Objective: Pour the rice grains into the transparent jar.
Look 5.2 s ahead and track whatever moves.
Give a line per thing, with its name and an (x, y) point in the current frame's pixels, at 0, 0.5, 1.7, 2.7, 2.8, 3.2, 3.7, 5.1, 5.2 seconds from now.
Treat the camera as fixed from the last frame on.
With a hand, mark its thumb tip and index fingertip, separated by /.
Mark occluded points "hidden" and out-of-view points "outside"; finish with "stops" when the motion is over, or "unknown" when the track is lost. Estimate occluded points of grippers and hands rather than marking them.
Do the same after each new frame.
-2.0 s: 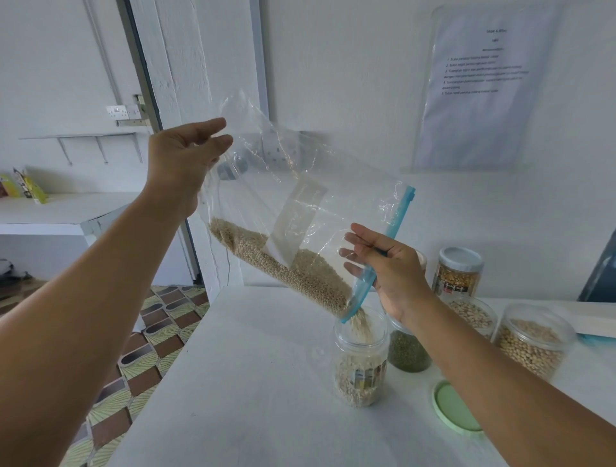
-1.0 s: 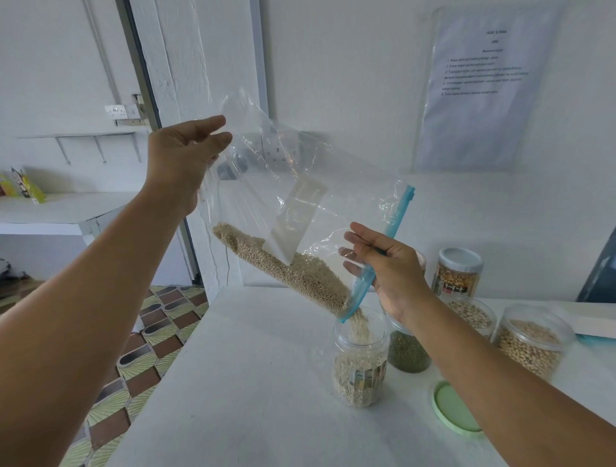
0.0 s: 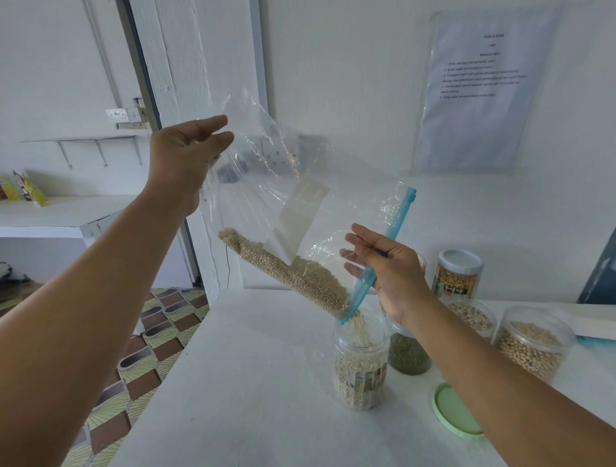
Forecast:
clear zip bag with blue seal: (301, 215) (303, 215) (307, 214) (305, 215) (306, 215) (308, 212) (312, 214) (318, 213) (318, 213)
left hand: (231, 138)/(224, 119) (233, 134)/(226, 115) (236, 133)/(230, 116) (235, 131)/(228, 116) (236, 132)/(229, 117) (240, 127)/(234, 109) (246, 128)/(241, 112) (263, 122)/(256, 106) (263, 122)/(256, 106)
right hand: (358, 246)/(353, 231) (358, 247)/(354, 231) (362, 249)/(357, 233) (360, 250)/(356, 234) (361, 250)/(356, 234) (352, 256)/(356, 233) (361, 259)/(360, 237) (368, 263)/(367, 242) (368, 262)/(367, 241)

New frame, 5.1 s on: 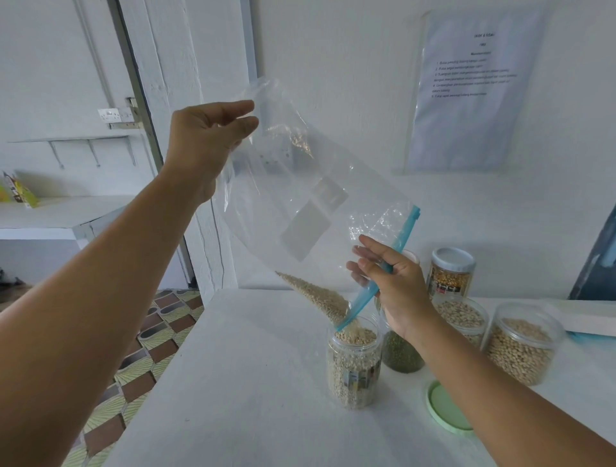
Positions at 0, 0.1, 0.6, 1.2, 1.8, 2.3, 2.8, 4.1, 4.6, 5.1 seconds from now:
clear zip bag with blue seal: (310, 212) (310, 212) (311, 212) (314, 212) (311, 213) (311, 213) (311, 222) (318, 222) stops
left hand: (253, 121)/(247, 105) (253, 121)/(247, 105) (256, 120)/(250, 104) (242, 149)/(249, 125) (230, 149)/(240, 128) (245, 136)/(246, 119) (250, 142)/(261, 125) (235, 156)/(209, 144) (236, 157)/(214, 142) (238, 157)/(226, 142)
right hand: (361, 262)/(360, 241) (361, 261)/(360, 240) (362, 261)/(361, 241) (367, 266)/(366, 246) (367, 269)/(366, 249) (365, 269)/(365, 249) (352, 283)/(348, 264) (360, 280)/(359, 263) (359, 280)/(358, 264) (362, 276)/(360, 260)

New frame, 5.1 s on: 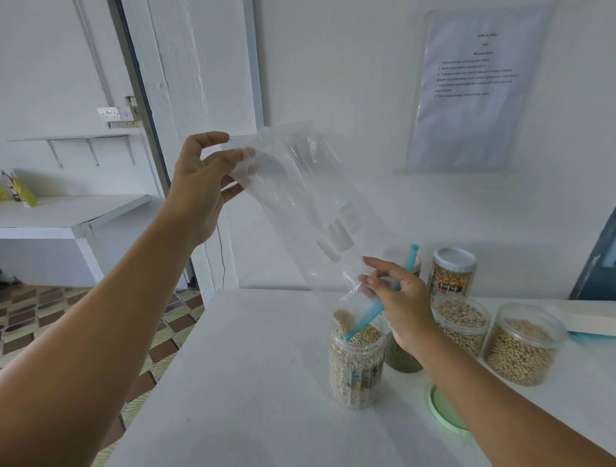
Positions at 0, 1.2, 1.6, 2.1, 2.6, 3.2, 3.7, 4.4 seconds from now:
clear zip bag with blue seal: (323, 222) (318, 222) (315, 231) (318, 230) (321, 245) (333, 267) (333, 277) (336, 280)
left hand: (241, 156)/(229, 142) (339, 296)/(334, 275) (344, 297)/(327, 292) (351, 306)/(340, 285) (352, 304)/(341, 279) (348, 307)/(342, 285) (348, 312)/(339, 285) (344, 306)/(336, 282)
right hand: (364, 276)/(363, 260) (366, 273)/(367, 255) (358, 291)/(370, 254) (363, 294)/(376, 252) (364, 294)/(379, 254) (366, 293)/(380, 257) (357, 302)/(377, 258) (358, 296)/(382, 252)

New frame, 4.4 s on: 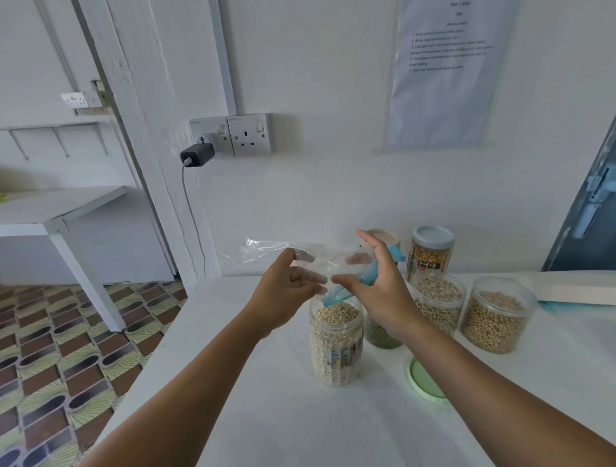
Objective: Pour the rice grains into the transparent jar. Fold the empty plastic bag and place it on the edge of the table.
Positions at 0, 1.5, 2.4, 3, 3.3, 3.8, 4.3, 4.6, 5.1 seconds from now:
clear zip bag with blue seal: (313, 262) (250, 304) (205, 261) (313, 280) (491, 301) outside outside outside outside
left hand: (322, 287)/(313, 264) (243, 243)/(251, 234) (164, 182)/(163, 170) (260, 200)/(267, 178) (407, 213)/(409, 192) (583, 241)/(569, 227) outside/(609, 264) outside outside
right hand: (335, 277)/(357, 232) (309, 233)/(284, 252) (271, 229)/(266, 203) (372, 206)/(362, 189) (522, 214)/(510, 197) outside outside outside outside

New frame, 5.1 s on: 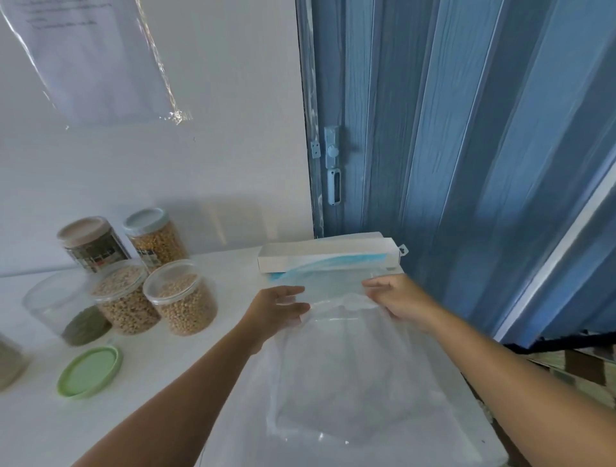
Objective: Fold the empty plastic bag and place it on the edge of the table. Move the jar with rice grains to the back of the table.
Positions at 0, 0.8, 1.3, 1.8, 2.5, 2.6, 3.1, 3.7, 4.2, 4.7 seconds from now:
clear zip bag with blue seal: (351, 351) (344, 356) (342, 356) (342, 356) (324, 357) (323, 359) (326, 369) outside stops
transparent labelled rice jar: (8, 362) (8, 362) (8, 362) (8, 362) (8, 362) (8, 362) (8, 362) (8, 362) (8, 362) outside
green jar lid: (89, 372) (89, 372) (89, 372) (89, 372) (89, 372) (89, 372) (89, 372) (89, 372) (89, 372) (76, 368)
long white cardboard box: (329, 255) (336, 252) (335, 239) (333, 255) (328, 251) stops
left hand: (311, 307)/(306, 291) (279, 263)/(290, 238) (280, 244)/(290, 231) (285, 272)/(293, 249) (322, 405)/(312, 329) (322, 409)/(312, 329) (323, 411)/(312, 330) (275, 341)/(269, 318) outside outside
right hand: (368, 290)/(360, 284) (317, 318)/(324, 288) (315, 314)/(324, 286) (316, 290)/(324, 273) (327, 383)/(335, 325) (328, 386)/(335, 325) (329, 392)/(335, 326) (296, 333)/(302, 299) (74, 387)/(107, 332) (49, 405)/(100, 336)

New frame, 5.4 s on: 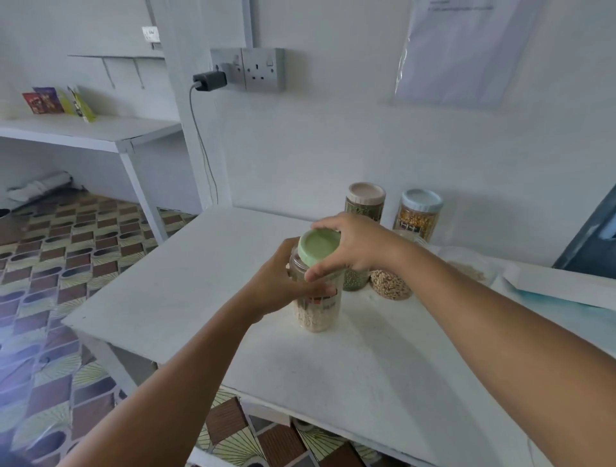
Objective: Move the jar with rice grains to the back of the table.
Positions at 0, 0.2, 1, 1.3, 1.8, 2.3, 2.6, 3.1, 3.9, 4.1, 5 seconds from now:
transparent labelled rice jar: (317, 294) (316, 292) (318, 293) (318, 292) (318, 292) (318, 293) (319, 292) (408, 326) (544, 316) (534, 301) (490, 251)
green jar lid: (320, 246) (313, 249) (317, 253) (318, 253) (320, 254) (318, 254) (322, 254) (416, 284) (558, 278) (550, 264) (498, 218)
left hand: (328, 292)/(313, 246) (327, 293)/(314, 248) (323, 290)/(307, 220) (323, 302)/(304, 230) (325, 304)/(303, 229) (326, 305)/(305, 230) (324, 305)/(307, 234) (419, 340)/(405, 270) (525, 310)/(516, 233) (494, 293)/(491, 259) (485, 290)/(488, 258)
right hand: (304, 277)/(310, 222) (300, 280)/(300, 226) (307, 273)/(322, 238) (304, 274)/(313, 231) (308, 275)/(324, 235) (299, 278)/(327, 233) (304, 275)/(330, 243) (407, 311)/(421, 265) (549, 299)/(564, 259) (535, 284)/(553, 253) (489, 229)/(509, 210)

